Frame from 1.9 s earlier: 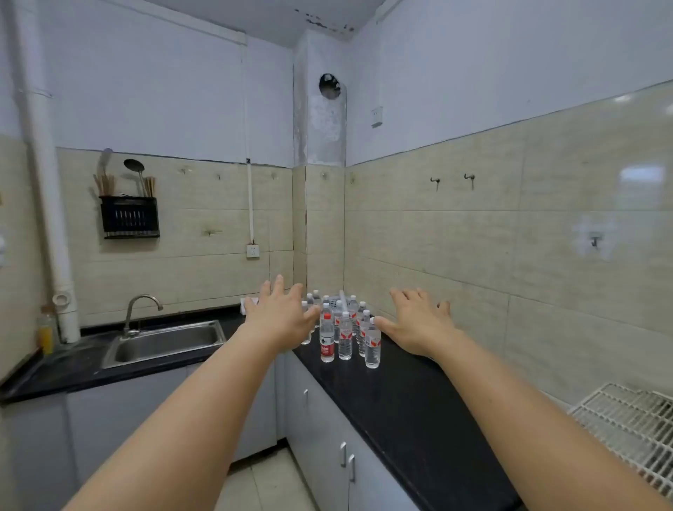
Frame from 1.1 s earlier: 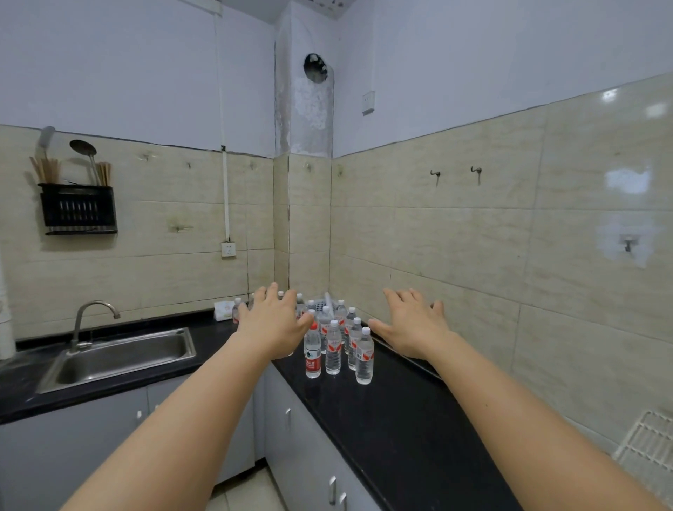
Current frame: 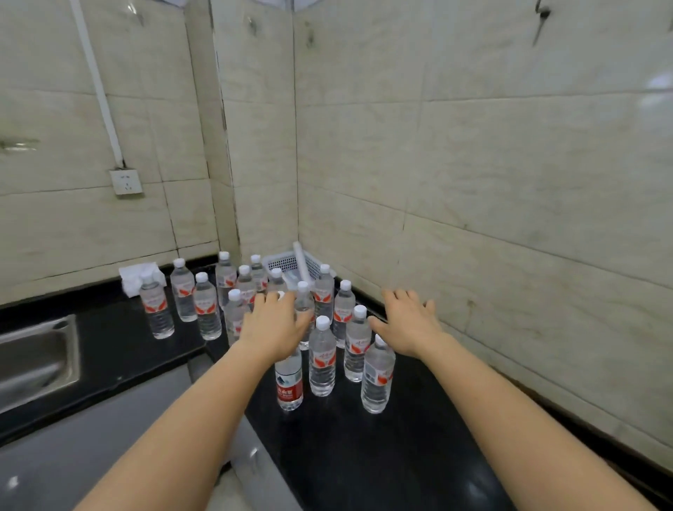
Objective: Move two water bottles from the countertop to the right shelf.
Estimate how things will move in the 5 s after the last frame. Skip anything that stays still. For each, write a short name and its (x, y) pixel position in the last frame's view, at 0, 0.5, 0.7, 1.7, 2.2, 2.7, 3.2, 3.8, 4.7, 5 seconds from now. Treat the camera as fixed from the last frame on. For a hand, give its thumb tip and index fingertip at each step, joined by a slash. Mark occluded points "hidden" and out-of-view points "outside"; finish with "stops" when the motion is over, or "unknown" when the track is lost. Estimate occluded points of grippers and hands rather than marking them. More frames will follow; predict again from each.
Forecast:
red-capped water bottle: (289, 377) (289, 377) (289, 377) (430, 500) hidden hidden hidden hidden hidden hidden
white-capped water bottle: (322, 358) (322, 358) (322, 358) outside hidden hidden hidden hidden hidden hidden
left hand: (307, 308)/(292, 293) (293, 323)/(283, 309) (295, 335)/(290, 321) (460, 471)/(457, 457) unknown
right hand: (370, 311)/(382, 295) (323, 327)/(330, 304) (317, 328)/(322, 308) (520, 499)/(524, 486) unknown

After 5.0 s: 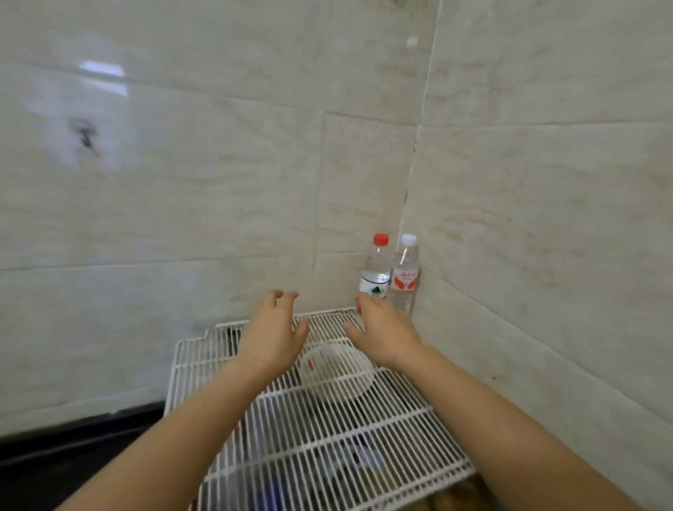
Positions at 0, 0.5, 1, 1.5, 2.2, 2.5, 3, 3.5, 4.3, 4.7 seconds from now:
white-capped water bottle: outside outside outside outside outside outside hidden hidden outside (240, 328)
white-capped water bottle: outside outside outside outside outside outside outside outside (306, 500) (355, 349)
left hand: (306, 314)/(293, 287) outside unknown
right hand: (344, 321)/(356, 304) outside/(33, 502) unknown

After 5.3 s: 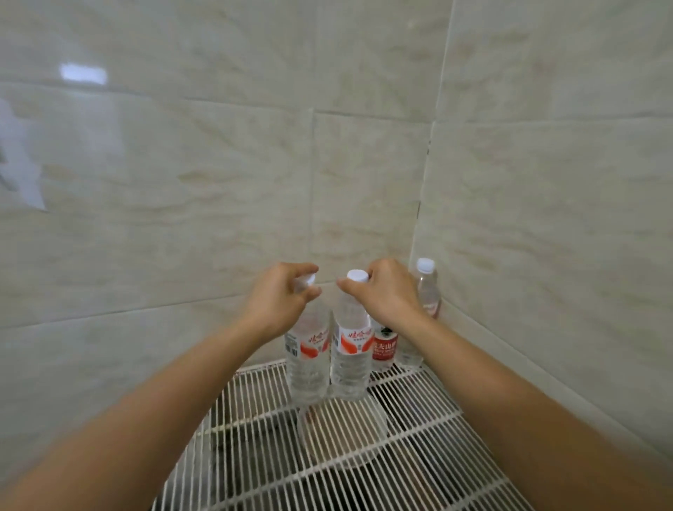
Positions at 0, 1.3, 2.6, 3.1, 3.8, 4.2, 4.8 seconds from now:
white-capped water bottle: (307, 343) (313, 334) stops
right hand: (340, 276)/(369, 290) (337, 270)/(358, 276) outside unknown

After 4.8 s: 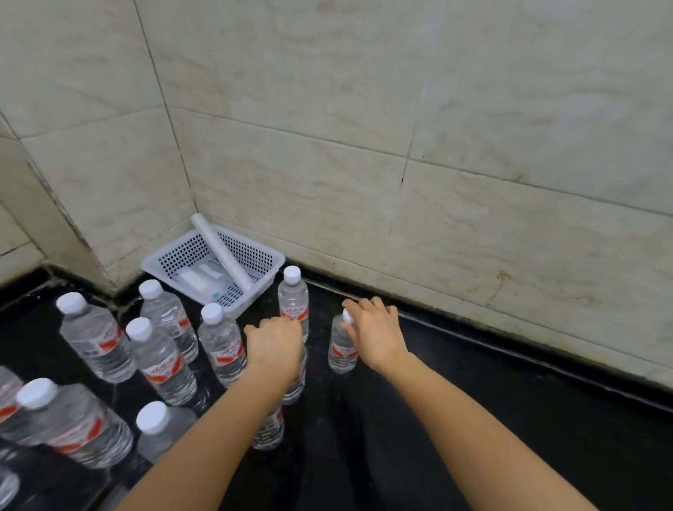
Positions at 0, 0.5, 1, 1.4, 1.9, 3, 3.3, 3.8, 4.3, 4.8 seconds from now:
white-capped water bottle: (293, 369) (342, 388) outside outside hidden hidden outside outside outside outside
white-capped water bottle: (343, 342) (393, 402) outside outside hidden hidden hidden hidden hidden hidden
left hand: (283, 344)/(282, 326) (360, 362)/(351, 359) outside unknown
right hand: (345, 318)/(344, 298) (406, 377)/(415, 377) outside unknown

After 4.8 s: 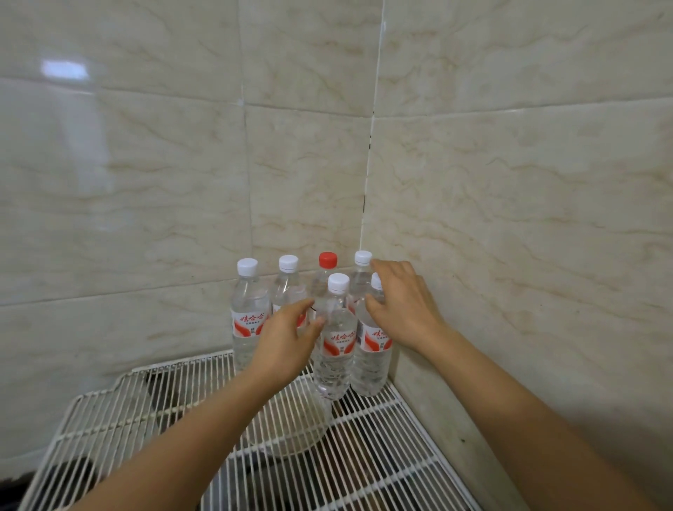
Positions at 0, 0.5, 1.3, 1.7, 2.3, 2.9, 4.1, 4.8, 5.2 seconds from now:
white-capped water bottle: hidden hidden hidden hidden hidden hidden hidden outside (46, 493)
white-capped water bottle: hidden hidden hidden hidden hidden hidden hidden outside (160, 485)
left hand: (324, 313)/(317, 290) (71, 434)/(74, 396) unknown
right hand: (367, 292)/(370, 258) (135, 418)/(144, 378) unknown

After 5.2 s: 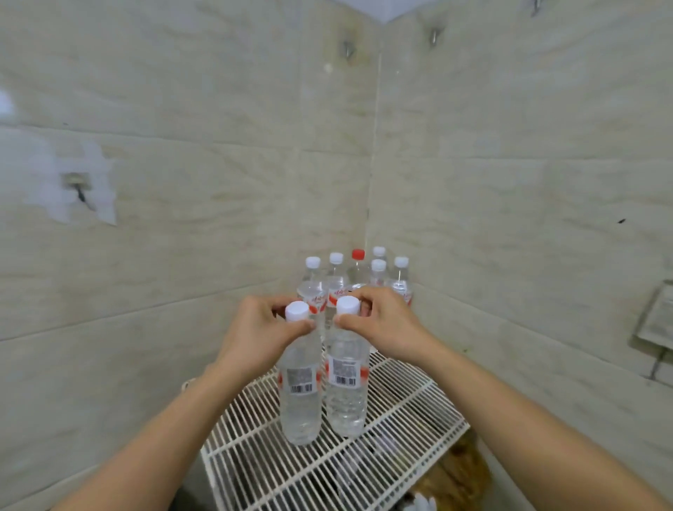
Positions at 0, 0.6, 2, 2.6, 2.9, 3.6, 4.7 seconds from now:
white-capped water bottle: (300, 375) (336, 322) (331, 319) (332, 319) (332, 320) (332, 320) hidden
white-capped water bottle: (347, 369) (367, 317) (357, 308) (358, 308) (358, 309) (358, 309) hidden
left hand: (318, 321)/(323, 315) (348, 283)/(342, 280) (342, 278)/(334, 282) (344, 281)/(336, 277) (345, 287)/(333, 266) (116, 457)/(84, 437) unknown
right hand: (334, 316)/(345, 315) (359, 280)/(368, 281) (350, 274)/(369, 272) (351, 275)/(367, 277) (359, 272)/(362, 270) (173, 421)/(168, 386) unknown

